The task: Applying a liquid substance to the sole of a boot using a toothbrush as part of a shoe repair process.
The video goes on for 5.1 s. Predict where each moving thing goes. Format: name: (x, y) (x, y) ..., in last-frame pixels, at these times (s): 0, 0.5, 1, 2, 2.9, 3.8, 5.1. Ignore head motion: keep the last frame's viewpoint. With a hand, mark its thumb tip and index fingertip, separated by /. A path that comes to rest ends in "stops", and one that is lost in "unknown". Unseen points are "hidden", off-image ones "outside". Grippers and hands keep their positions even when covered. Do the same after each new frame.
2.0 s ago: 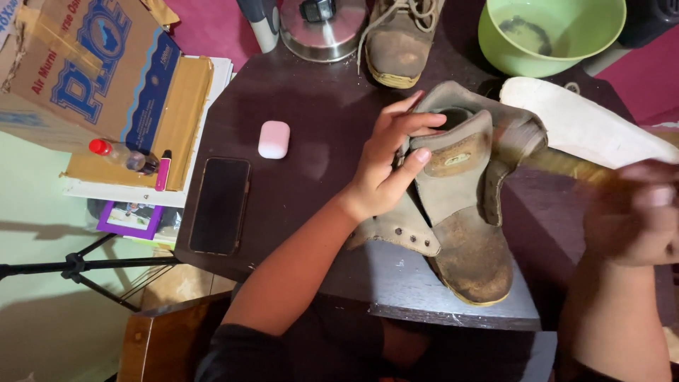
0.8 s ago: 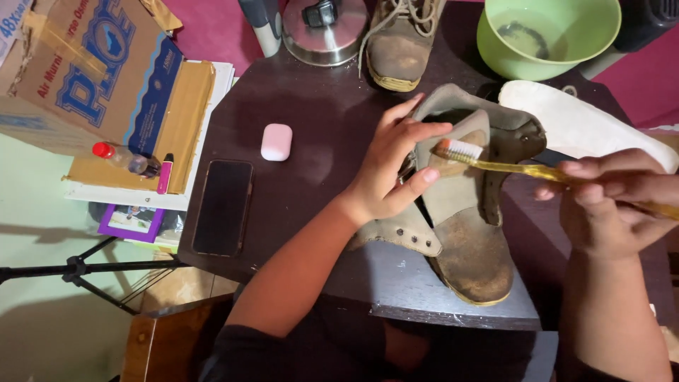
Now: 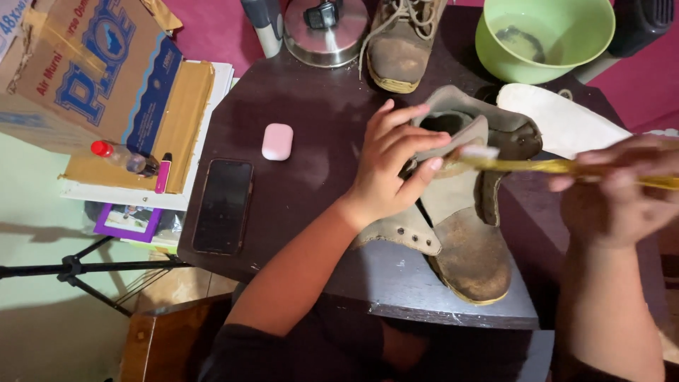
yellow toothbrush: (568, 168) (552, 195) (633, 120) (656, 267) (594, 296) (574, 282) (586, 258)
unlaced brown boot: (454, 196) (455, 195) (462, 190) (457, 211) (448, 208) stops
black smartphone: (223, 206) (223, 206) (223, 206) (223, 206) (223, 206) (229, 202) (233, 196)
left hand: (439, 159)/(445, 143) (440, 162)/(447, 153) (506, 260)/(497, 268) (474, 328)/(472, 332) (325, 339)/(301, 312) (244, 236)/(214, 224) (239, 236)/(238, 214)
right hand: (606, 171)/(614, 162) (561, 193)/(565, 191) outside/(678, 117) outside (600, 308)/(609, 299) (591, 297)/(602, 297) (609, 278)/(608, 261)

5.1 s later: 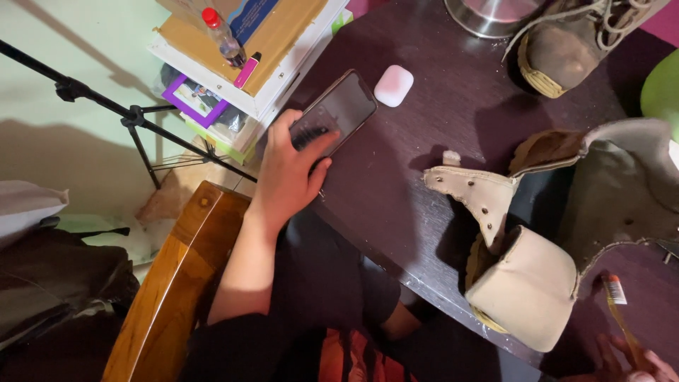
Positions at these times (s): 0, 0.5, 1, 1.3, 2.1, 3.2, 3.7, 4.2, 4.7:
yellow toothbrush: (630, 337) (631, 340) (629, 340) (632, 343) (624, 345) (619, 308) (630, 314) (634, 313) (624, 316)
left hand: (324, 157)/(335, 137) (326, 157)/(333, 134) (324, 158)/(334, 134) (327, 160)/(315, 123) (327, 160)/(315, 129) (324, 163)/(306, 133) stops
right hand: (645, 366)/(653, 351) (656, 372)/(653, 351) (652, 378)/(653, 356) outside/(657, 365) (643, 359)/(619, 348) (634, 306)/(657, 319) (655, 314)/(672, 327) (654, 316)/outside (657, 324)/outside

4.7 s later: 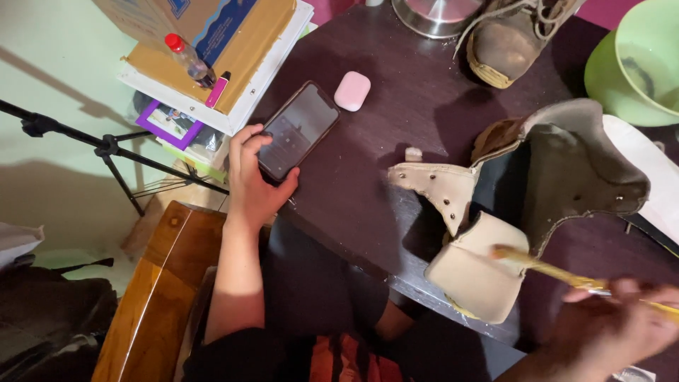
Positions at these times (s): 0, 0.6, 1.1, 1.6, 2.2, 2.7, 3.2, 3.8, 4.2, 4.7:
yellow toothbrush: (589, 284) (631, 315) (650, 341) outside outside outside (663, 241) (597, 238) (611, 232) (603, 220)
unlaced brown boot: (499, 208) (499, 208) (499, 208) (499, 208) (499, 208) (509, 207) (507, 206) (495, 155) stops
left hand: (294, 168)/(271, 140) (295, 167)/(252, 117) (334, 136)/(302, 107) (394, 226)/(386, 176) (432, 306)/(443, 256) (496, 253)/(529, 216) (493, 242)/(522, 225) (513, 213)/(508, 179) (475, 275)/(512, 231) (539, 257)/(514, 258)
right hand: (618, 288)/(640, 291) (670, 326)/outside outside outside outside outside outside (617, 269)/(589, 266) (603, 242)/(588, 242) (603, 242)/(570, 230)

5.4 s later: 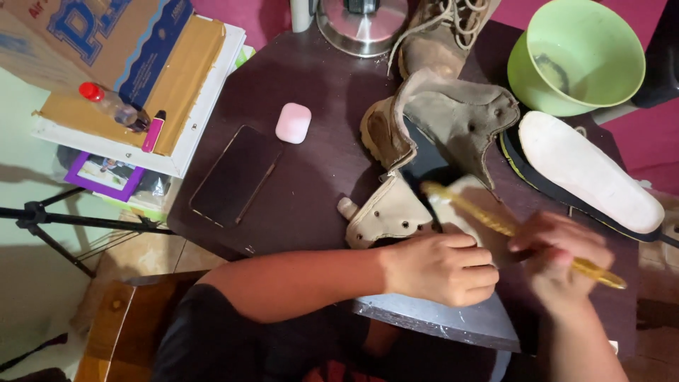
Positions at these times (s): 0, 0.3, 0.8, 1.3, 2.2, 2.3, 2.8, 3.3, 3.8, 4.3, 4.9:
yellow toothbrush: (522, 235) (541, 249) (513, 226) (558, 228) (527, 218) (519, 248) (545, 223) (530, 195) (543, 195) (553, 194) (538, 199)
left hand: (494, 274)/(473, 281) (493, 273)/(472, 282) (494, 272)/(472, 280) (493, 268)/(476, 279) (493, 272)/(475, 280) (494, 273)/(474, 281) (493, 272)/(472, 281) (494, 271)/(476, 281) (500, 273)/(480, 281) (502, 273)/(486, 280) (503, 274)/(488, 280)
right hand: (561, 257)/(516, 248) (567, 266)/(532, 259) (545, 241)/(517, 246) (550, 235)/(541, 224) (525, 238)/(521, 236) (525, 251)/(517, 250) (564, 238)/(577, 230) (579, 183)/(570, 180) (585, 181)/(579, 177) (595, 185)/(587, 181) (577, 186)/(571, 184)

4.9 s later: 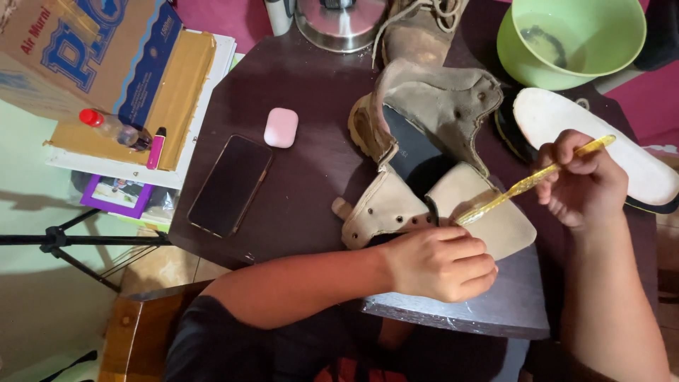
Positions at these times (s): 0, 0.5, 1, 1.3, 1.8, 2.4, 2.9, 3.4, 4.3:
yellow toothbrush: (536, 179) (536, 171) (544, 158) (543, 155) (545, 159) (587, 188) (581, 190) (577, 175) (587, 176)
left hand: (497, 262)/(483, 269) (497, 263)/(482, 271) outside outside (532, 364)/(584, 340) (463, 252)/(474, 192) (462, 254)/(480, 218) (455, 272)/(486, 215) (490, 277)/(483, 214)
right hand: (575, 162)/(569, 160) (570, 161)/(564, 158) (583, 153)/(573, 149) (581, 147)/(578, 142) (588, 154)/(574, 148) (608, 176)/(598, 176) (608, 166)/(607, 175) (601, 154)/(601, 157) (581, 165)/(608, 154)

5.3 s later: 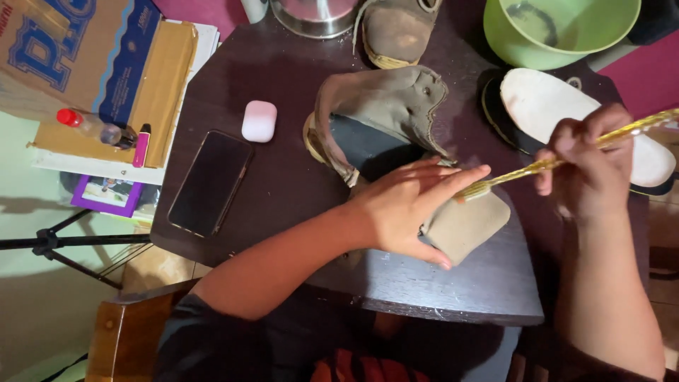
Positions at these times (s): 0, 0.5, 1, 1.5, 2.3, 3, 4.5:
yellow toothbrush: (568, 156) (570, 190) (542, 199) (546, 199) (564, 205) (577, 180) (566, 242)
left hand: (442, 273)/(485, 168) (449, 262)/(467, 178) (448, 260)/(466, 177) (438, 254)/(467, 179) (450, 256)/(464, 180) (449, 258)/(465, 181) (454, 257)/(461, 187)
right hand: (551, 150)/(580, 149) (538, 194)/(576, 195) (519, 200)/(554, 203) (523, 206)/(558, 212) (554, 224)/(576, 209) (556, 200)/(575, 182) (535, 238)/(537, 235)

